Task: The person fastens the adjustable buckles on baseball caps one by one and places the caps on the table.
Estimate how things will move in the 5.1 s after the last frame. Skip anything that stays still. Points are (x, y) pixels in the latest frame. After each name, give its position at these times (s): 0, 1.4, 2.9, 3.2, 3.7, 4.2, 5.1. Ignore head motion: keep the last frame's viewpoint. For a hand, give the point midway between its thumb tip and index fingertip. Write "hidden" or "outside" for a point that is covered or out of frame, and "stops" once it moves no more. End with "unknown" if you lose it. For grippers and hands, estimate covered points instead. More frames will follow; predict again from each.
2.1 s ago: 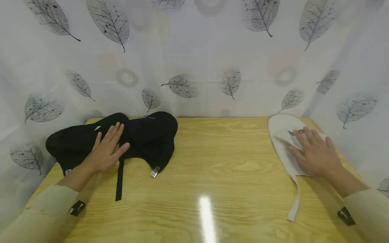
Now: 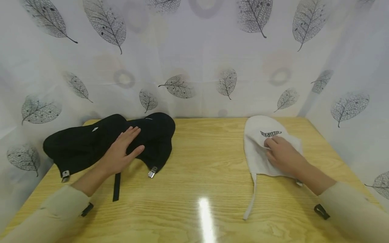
white baseball cap with black lettering: (270, 145) (249, 145) (217, 146) (212, 146) (210, 145) stops
left hand: (142, 139) (158, 141) (193, 155) (199, 170) (196, 175) (193, 172) (190, 190)
right hand: (266, 149) (244, 148) (210, 152) (206, 152) (216, 152) (230, 165) (229, 178)

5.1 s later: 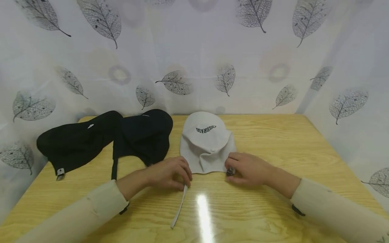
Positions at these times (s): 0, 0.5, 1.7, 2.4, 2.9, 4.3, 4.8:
white baseball cap with black lettering: (207, 142) (206, 142) (205, 143) (203, 144) (200, 142) stops
left hand: (187, 189) (189, 177) (180, 199) (196, 190) (191, 175) (192, 169) (192, 169)
right hand: (227, 176) (228, 172) (224, 174) (223, 170) (214, 166) (208, 165) (209, 166)

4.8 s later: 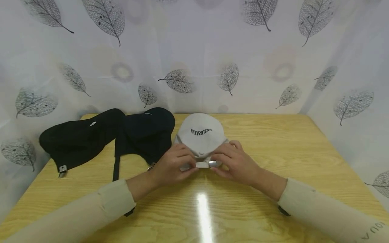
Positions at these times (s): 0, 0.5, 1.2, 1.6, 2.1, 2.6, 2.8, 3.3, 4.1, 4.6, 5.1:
left hand: (195, 169) (195, 168) (196, 167) (197, 167) (198, 168) (200, 167) (201, 168) (202, 169) (203, 169) (208, 168) (208, 168)

